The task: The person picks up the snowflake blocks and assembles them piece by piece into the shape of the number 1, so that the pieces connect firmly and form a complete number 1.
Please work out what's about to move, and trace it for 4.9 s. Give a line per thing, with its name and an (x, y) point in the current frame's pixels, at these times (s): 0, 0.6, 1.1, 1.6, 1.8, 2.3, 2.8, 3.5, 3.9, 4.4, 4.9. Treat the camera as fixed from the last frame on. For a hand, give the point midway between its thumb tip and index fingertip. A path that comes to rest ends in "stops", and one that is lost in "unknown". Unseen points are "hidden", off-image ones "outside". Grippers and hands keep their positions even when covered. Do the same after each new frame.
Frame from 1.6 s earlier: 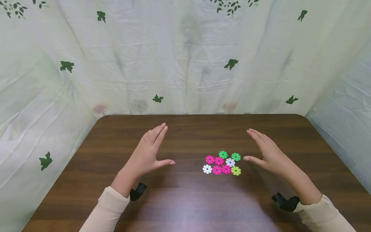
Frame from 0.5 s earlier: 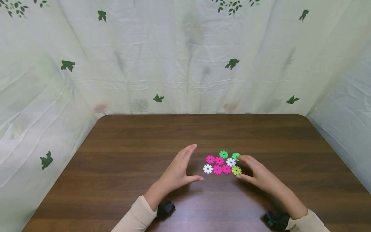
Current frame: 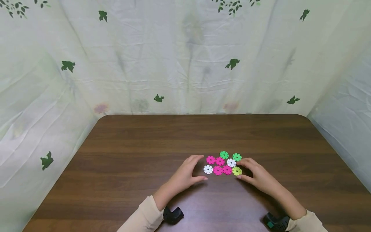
white snowflake block: (208, 169) (208, 169) (208, 168) (207, 160) (206, 158) (207, 155) (206, 154) (206, 154) (207, 154) (203, 157) (201, 155)
yellow snowflake block: (237, 171) (237, 171) (238, 171) (234, 167) (230, 162) (221, 152) (216, 152) (213, 154) (213, 152) (211, 155) (209, 153)
left hand: (200, 167) (204, 170) (204, 168) (202, 162) (201, 159) (201, 156) (201, 155) (202, 155) (203, 154) (206, 156) (203, 154)
right hand: (231, 170) (231, 171) (231, 171) (229, 166) (226, 161) (216, 153) (211, 153) (209, 155) (209, 153) (207, 153) (215, 154)

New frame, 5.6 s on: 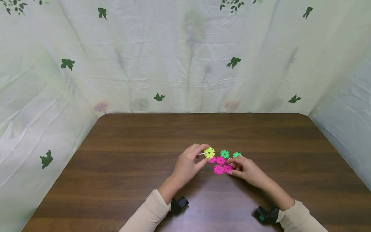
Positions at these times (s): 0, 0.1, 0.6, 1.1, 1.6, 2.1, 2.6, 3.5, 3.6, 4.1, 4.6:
white snowflake block: (202, 154) (202, 154) (201, 155) (201, 156) (202, 157) (203, 156) (203, 158) (201, 161) (201, 163) (201, 164) hidden
yellow snowflake block: (209, 153) (209, 153) (209, 153) (209, 154) (210, 156) (210, 156) (210, 156) (208, 159) (207, 159) (205, 160) (204, 158)
pink snowflake block: (228, 169) (228, 169) (228, 168) (229, 156) (222, 153) (220, 153) (219, 154) (216, 157) (215, 157) (213, 158) (211, 156)
right hand: (222, 167) (221, 168) (221, 166) (224, 157) (218, 154) (215, 155) (214, 156) (211, 156) (211, 157) (210, 156) (222, 150)

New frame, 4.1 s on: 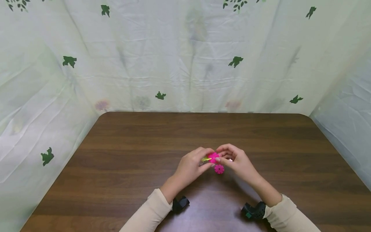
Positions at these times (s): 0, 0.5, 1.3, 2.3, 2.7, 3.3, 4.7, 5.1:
pink snowflake block: (214, 157) (212, 155) (212, 155) (211, 155) (211, 155) (211, 156) (208, 159) (205, 160)
green snowflake block: (238, 155) (238, 155) (238, 155) (230, 151) (223, 152) (219, 153) (214, 157) (212, 159)
right hand: (211, 155) (223, 149) (232, 155) (225, 151) (218, 153) (215, 154) (211, 156) (210, 156)

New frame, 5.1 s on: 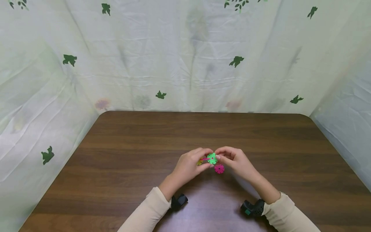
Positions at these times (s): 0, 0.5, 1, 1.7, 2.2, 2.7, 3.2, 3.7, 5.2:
green snowflake block: (225, 153) (225, 153) (225, 153) (226, 152) (223, 151) (218, 154) (217, 156) (216, 156) (214, 159)
right hand: (210, 156) (221, 148) (221, 151) (221, 151) (219, 152) (215, 155) (215, 156) (213, 158) (210, 157)

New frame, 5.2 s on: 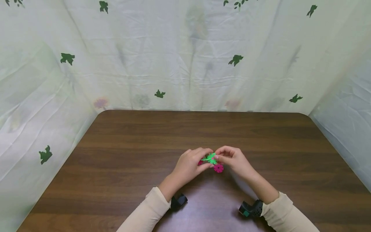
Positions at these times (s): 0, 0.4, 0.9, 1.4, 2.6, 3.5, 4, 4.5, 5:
pink snowflake block: (201, 162) (198, 161) (194, 159) (193, 158) (194, 160) (195, 161) hidden hidden hidden
green snowflake block: (206, 159) (202, 158) (199, 154) (198, 154) (199, 157) (199, 157) (198, 160) stops
green snowflake block: (213, 159) (211, 156) (206, 153) (205, 152) (206, 155) (206, 156) (205, 157) (203, 159) (201, 157)
pink snowflake block: (219, 168) (219, 168) (219, 168) (220, 167) (216, 154) (214, 155) (213, 156) (211, 158) (209, 156)
left hand: (208, 159) (206, 157) (201, 154) (200, 153) (203, 156) stops
right hand: (209, 156) (212, 154) (212, 165) (213, 167) (211, 155) (209, 156) (209, 156) (206, 156) (214, 154)

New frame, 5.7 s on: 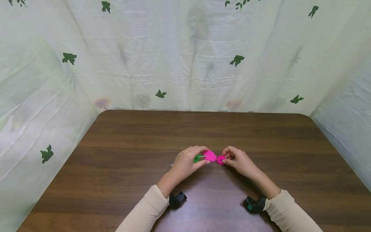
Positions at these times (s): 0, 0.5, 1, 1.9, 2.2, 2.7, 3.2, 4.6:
pink snowflake block: (221, 160) (219, 152) (217, 150) (216, 152) (216, 152) (216, 153) (214, 154) (212, 156)
right hand: (217, 158) (215, 151) (211, 150) (211, 154) (210, 154) (209, 154) stops

